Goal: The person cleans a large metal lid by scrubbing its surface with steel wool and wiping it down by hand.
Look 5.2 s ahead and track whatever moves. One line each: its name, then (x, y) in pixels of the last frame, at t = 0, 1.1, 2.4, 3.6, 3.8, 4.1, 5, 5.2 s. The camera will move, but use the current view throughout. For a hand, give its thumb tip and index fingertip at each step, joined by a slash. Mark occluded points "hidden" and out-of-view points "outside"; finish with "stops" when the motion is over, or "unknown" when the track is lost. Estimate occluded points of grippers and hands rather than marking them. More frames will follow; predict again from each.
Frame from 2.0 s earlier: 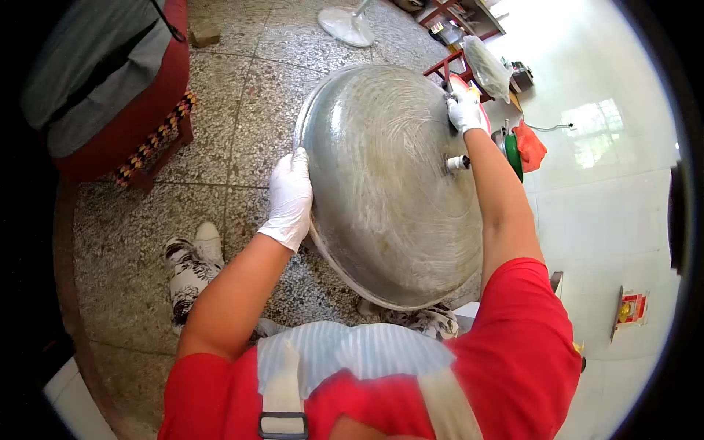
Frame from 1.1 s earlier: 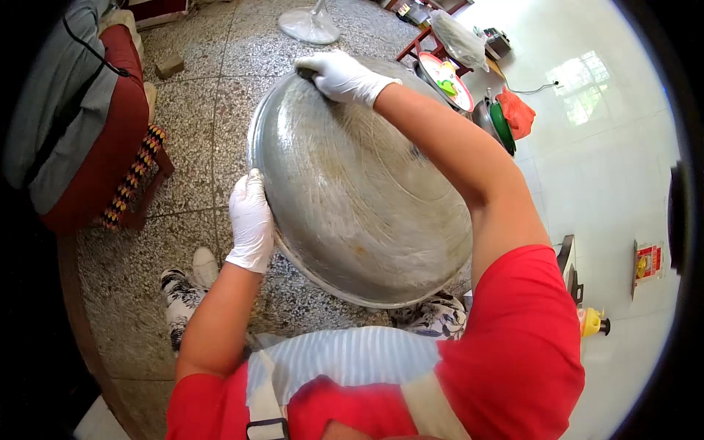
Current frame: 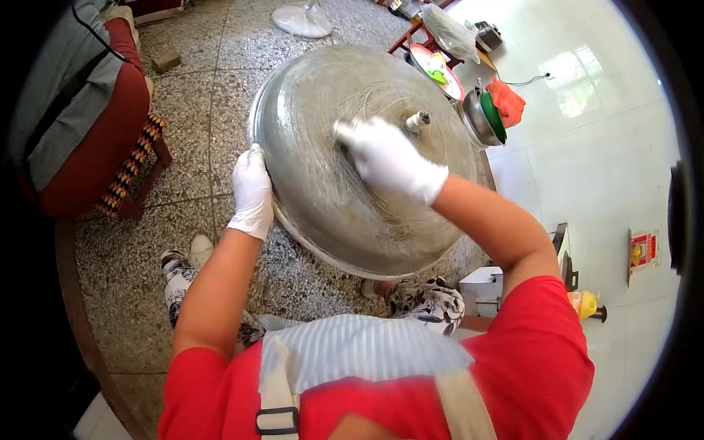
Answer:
steel wool scrubber: (344, 145) (356, 169) (410, 167) (404, 194) (424, 130) (411, 157) (426, 138) (428, 128)
right hand: (365, 148)/(345, 130) (379, 174)/(355, 152) (417, 171)/(412, 158) (418, 202)/(412, 181) (431, 138)/(426, 127) (419, 167)/(415, 150) (435, 145)/(426, 132) (433, 135)/(425, 123)

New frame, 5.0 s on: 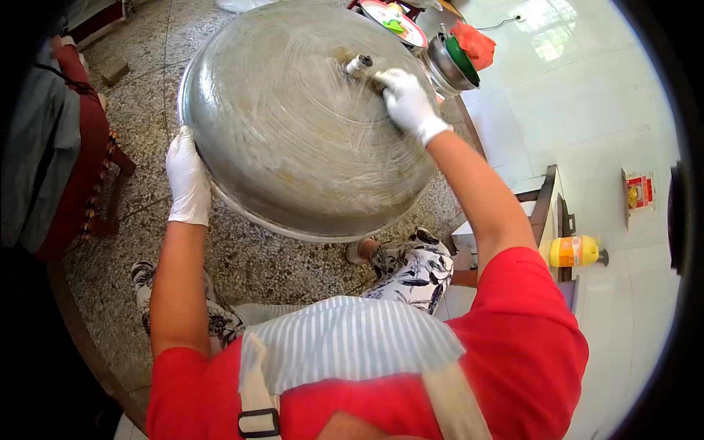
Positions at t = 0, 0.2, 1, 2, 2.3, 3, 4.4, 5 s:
steel wool scrubber: (380, 86) (381, 75) (342, 136) (387, 72) (318, 162) (384, 136) stops
left hand: (184, 127)/(200, 122) (183, 126)/(199, 120) (184, 125)/(202, 121) (181, 127)/(197, 124) (181, 125)/(198, 121) (206, 266)/(221, 259) (229, 275)/(238, 273) (232, 276)/(240, 274)
right hand: (387, 91)/(375, 79) (384, 81)/(373, 70) (362, 142)/(341, 126) (390, 76)/(378, 66) (345, 170)/(322, 150) (478, 177)/(466, 159) (436, 184)/(419, 173) (434, 183)/(415, 173)

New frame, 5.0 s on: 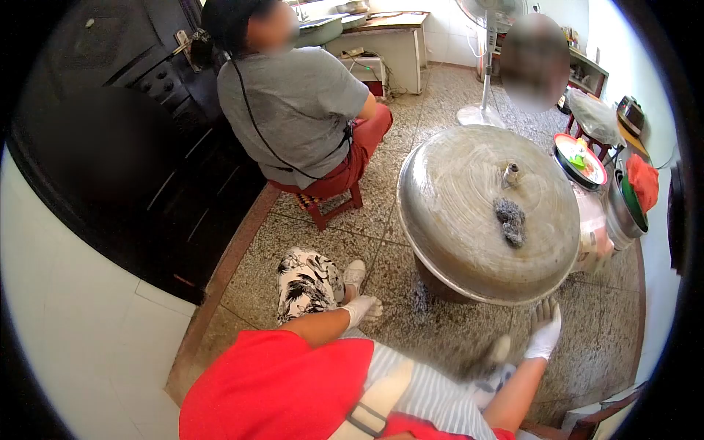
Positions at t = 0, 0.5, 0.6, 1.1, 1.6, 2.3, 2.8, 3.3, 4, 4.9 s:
left hand: (374, 297)/(380, 302) (374, 297)/(381, 303) (375, 298)/(381, 303) (375, 300)/(380, 304) (375, 300)/(381, 305) (415, 260)/(425, 265) (427, 264)/(432, 260) (408, 243)/(417, 238) (404, 226)/(413, 223) (405, 224)/(416, 223)
right hand: (561, 307)/(553, 298) (560, 307)/(551, 298) (560, 307)/(551, 298) (557, 304)/(549, 296) (556, 303)/(547, 294) (562, 293)/(549, 284) (549, 295)/(546, 285) (524, 316)/(523, 300) (558, 299)/(549, 287) (552, 303)/(549, 289)

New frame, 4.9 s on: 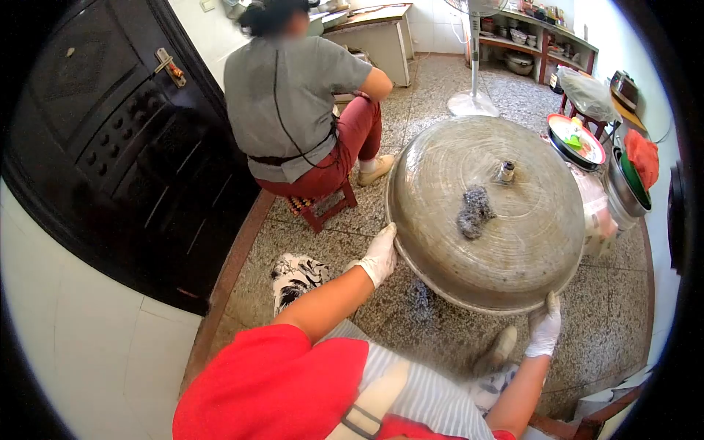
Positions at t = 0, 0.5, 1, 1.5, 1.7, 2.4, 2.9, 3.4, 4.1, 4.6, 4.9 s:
steel wool scrubber: (474, 211) (474, 211) (474, 211) (474, 211) (474, 211) (531, 254) (545, 214) (557, 210) (469, 197) stops
left hand: (393, 222)/(405, 220) (391, 222)/(405, 221) (390, 217)/(403, 216) (393, 193)/(403, 201) (389, 191)/(398, 198) (513, 257)/(536, 253) (530, 221)/(548, 218) (540, 217)/(555, 219) (456, 211)/(471, 200) stops
right hand: (552, 294)/(550, 279) (552, 294)/(549, 281) (548, 299)/(546, 282) (518, 316)/(519, 295) (522, 310)/(519, 293) (549, 294)/(540, 283) (539, 295)/(530, 284) (539, 294)/(530, 282) (540, 294)/(534, 283) stops

